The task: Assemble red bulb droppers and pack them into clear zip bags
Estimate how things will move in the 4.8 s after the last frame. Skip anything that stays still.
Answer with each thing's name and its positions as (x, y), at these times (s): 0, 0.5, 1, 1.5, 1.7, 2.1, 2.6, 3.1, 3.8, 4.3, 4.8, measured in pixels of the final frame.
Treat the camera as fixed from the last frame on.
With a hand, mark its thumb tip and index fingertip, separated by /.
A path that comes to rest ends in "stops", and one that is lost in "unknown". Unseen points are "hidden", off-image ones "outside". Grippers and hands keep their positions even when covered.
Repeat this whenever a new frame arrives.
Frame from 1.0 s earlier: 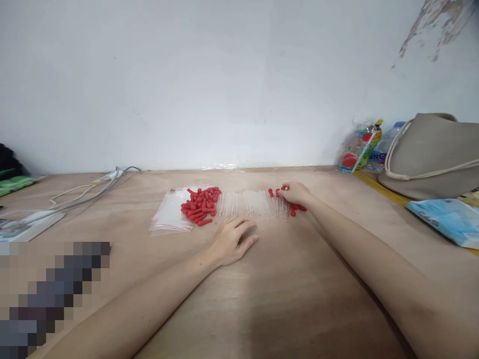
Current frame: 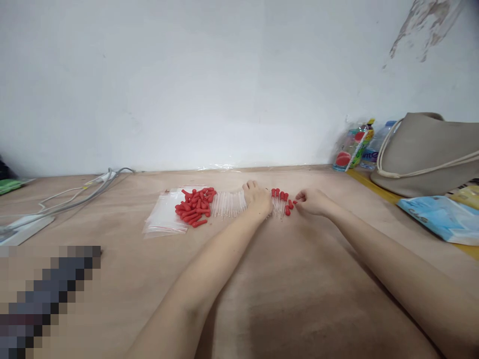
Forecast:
red rubber bulb: (301, 197) (278, 206) (267, 225) (266, 228) (266, 228) (267, 230) (263, 229) (268, 210) (289, 184) hidden hidden
clear dropper tube: hidden (253, 210) (250, 224) (251, 227) (251, 227) (252, 229) (250, 229) (255, 219) (283, 197) hidden hidden
left hand: (267, 201)/(262, 197) (248, 213)/(249, 214) (240, 228)/(249, 224) (238, 230)/(253, 225) (238, 231)/(253, 226) (241, 233)/(253, 228) (240, 232)/(253, 228) (246, 234)/(252, 218) (247, 233)/(251, 222) (259, 202)/(254, 202) (262, 201)/(257, 197)
right hand: (298, 206)/(295, 204) (276, 210)/(272, 206) (268, 227)/(259, 223) (266, 229)/(259, 227) (267, 229)/(260, 228) (265, 232)/(261, 232) (259, 232)/(257, 231) (261, 214)/(261, 203) (283, 188)/(287, 185) (287, 203)/(297, 210) (291, 200)/(297, 206)

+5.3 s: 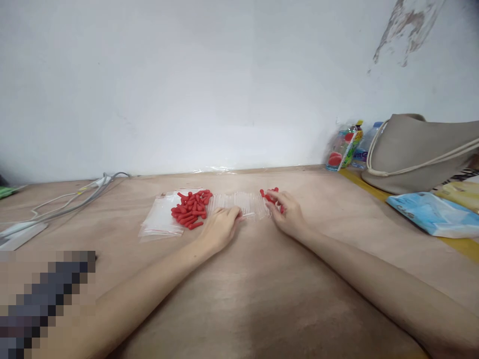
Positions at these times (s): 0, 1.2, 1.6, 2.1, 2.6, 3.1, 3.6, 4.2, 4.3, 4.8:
red rubber bulb: (270, 198) (258, 230) (258, 231) (260, 233) (260, 231) (258, 232) (260, 229) (272, 198) (289, 183) (287, 192)
clear dropper tube: (245, 214) (247, 231) (247, 231) (249, 232) (246, 232) (245, 232) (244, 233) (254, 215) (280, 198) hidden
left hand: (243, 217)/(241, 218) (241, 233)/(245, 233) (242, 233)/(242, 236) (242, 234)/(248, 231) (242, 235)/(244, 234) (244, 235)/(245, 236) (244, 236)/(246, 234) (243, 235)/(245, 216) (243, 235)/(246, 216) (245, 235)/(247, 224)
right hand: (269, 204)/(266, 194) (257, 231)/(253, 230) (257, 232)/(254, 231) (256, 233)/(258, 233) (258, 234)/(255, 232) (254, 236)/(252, 234) (255, 238)/(251, 226) (270, 196)/(268, 191) (286, 174)/(286, 178) (283, 190)/(285, 189)

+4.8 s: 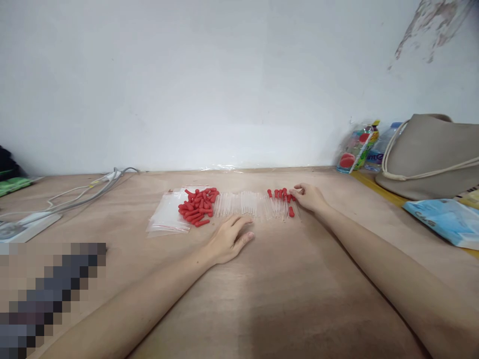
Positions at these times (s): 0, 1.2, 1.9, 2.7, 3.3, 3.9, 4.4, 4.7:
red rubber bulb: (291, 212) (291, 212) (283, 207) (272, 226) (271, 232) (270, 234) (274, 211) (300, 186)
clear dropper tube: hidden hidden (248, 223) (255, 228) (257, 231) (256, 234) (262, 222) hidden
left hand: (252, 235)/(254, 223) (263, 204)/(259, 201) (240, 226)/(242, 229) (244, 231)/(253, 227) (245, 233)/(257, 229) (247, 237)/(259, 232) (252, 239)/(260, 224) (252, 237)/(258, 226)
right hand: (290, 191)/(293, 189) (290, 202)/(292, 202) (278, 208)/(277, 209) (271, 230)/(263, 228) (269, 233)/(264, 235) (265, 239)/(263, 238) (267, 216)/(269, 208) (294, 182)/(295, 183)

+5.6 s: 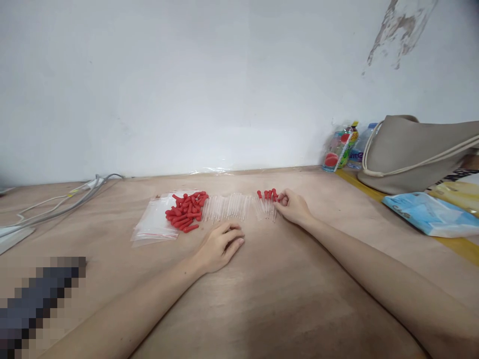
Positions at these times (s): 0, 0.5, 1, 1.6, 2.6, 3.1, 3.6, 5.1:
red rubber bulb: hidden hidden hidden hidden (206, 205) (231, 229) (235, 232) (240, 238)
clear dropper tube: hidden hidden hidden hidden (272, 192) (255, 234) (254, 228) (251, 237)
left hand: (241, 240)/(247, 236) (241, 242)/(246, 238) (242, 242)/(246, 240) (210, 212)/(209, 209) (208, 209)/(208, 209) (234, 233)/(236, 226) (238, 233)/(241, 231) (244, 242)/(247, 239)
right hand: (277, 204)/(280, 202) (276, 204)/(275, 207) (272, 203)/(273, 202) (270, 200)/(272, 200) (275, 200)/(280, 203) (267, 241)/(269, 233) (257, 229)/(260, 233) (252, 235)/(256, 243)

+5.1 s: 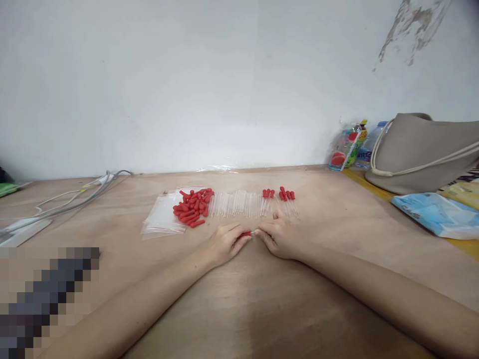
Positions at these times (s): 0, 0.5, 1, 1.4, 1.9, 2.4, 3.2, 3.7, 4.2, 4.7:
red rubber bulb: (245, 234) (245, 221) (281, 190) (283, 190) hidden hidden hidden hidden hidden hidden
clear dropper tube: (256, 233) (260, 223) hidden hidden hidden hidden hidden hidden hidden hidden
red rubber bulb: hidden hidden hidden hidden hidden (228, 214) (237, 225) (239, 231) stops
clear dropper tube: hidden hidden hidden hidden hidden (251, 212) (252, 224) (254, 229) (254, 232) (251, 232)
left hand: (249, 237)/(252, 235) (245, 234)/(244, 216) (240, 233)/(245, 228) (241, 233)/(244, 231) (210, 219)/(208, 220) (228, 217)/(227, 217) (240, 226)/(242, 224) (244, 234)/(245, 234) stops
right hand: (257, 232)/(260, 239) (262, 222)/(259, 226) (280, 195)/(284, 198) (278, 202)/(279, 204) (280, 200)/(282, 204) (263, 215)/(256, 213) (260, 226)/(257, 228) (261, 229)/(257, 231) (259, 231)/(263, 238) (252, 231)/(259, 241)

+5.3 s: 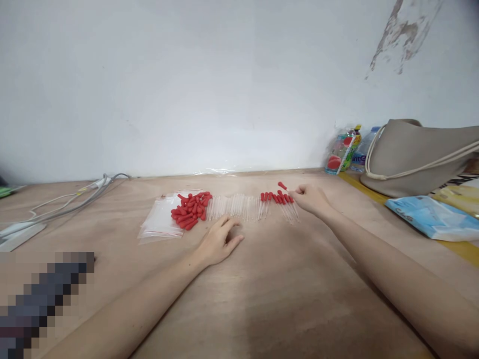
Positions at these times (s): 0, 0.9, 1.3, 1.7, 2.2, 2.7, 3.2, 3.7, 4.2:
red rubber bulb: (282, 185) (290, 197) hidden hidden hidden hidden hidden hidden hidden
red rubber bulb: hidden hidden hidden hidden hidden hidden hidden (232, 217) (244, 237)
clear dropper tube: hidden hidden hidden hidden hidden (272, 192) (254, 219) (259, 214) (256, 223)
left hand: (240, 236)/(243, 227) (241, 237)/(243, 234) (242, 236)/(243, 234) (242, 237)/(244, 235) (242, 237)/(244, 235) (238, 232)/(238, 230) (202, 208)/(195, 212) (225, 220)/(225, 220) (246, 238)/(249, 238)
right hand: (290, 193)/(294, 201) (288, 200)/(292, 204) (267, 201)/(272, 207) (276, 200)/(277, 202) (270, 203)/(276, 207) (272, 197)/(277, 205) (264, 226)/(259, 220) (270, 219)/(266, 219) (263, 225)/(259, 224)

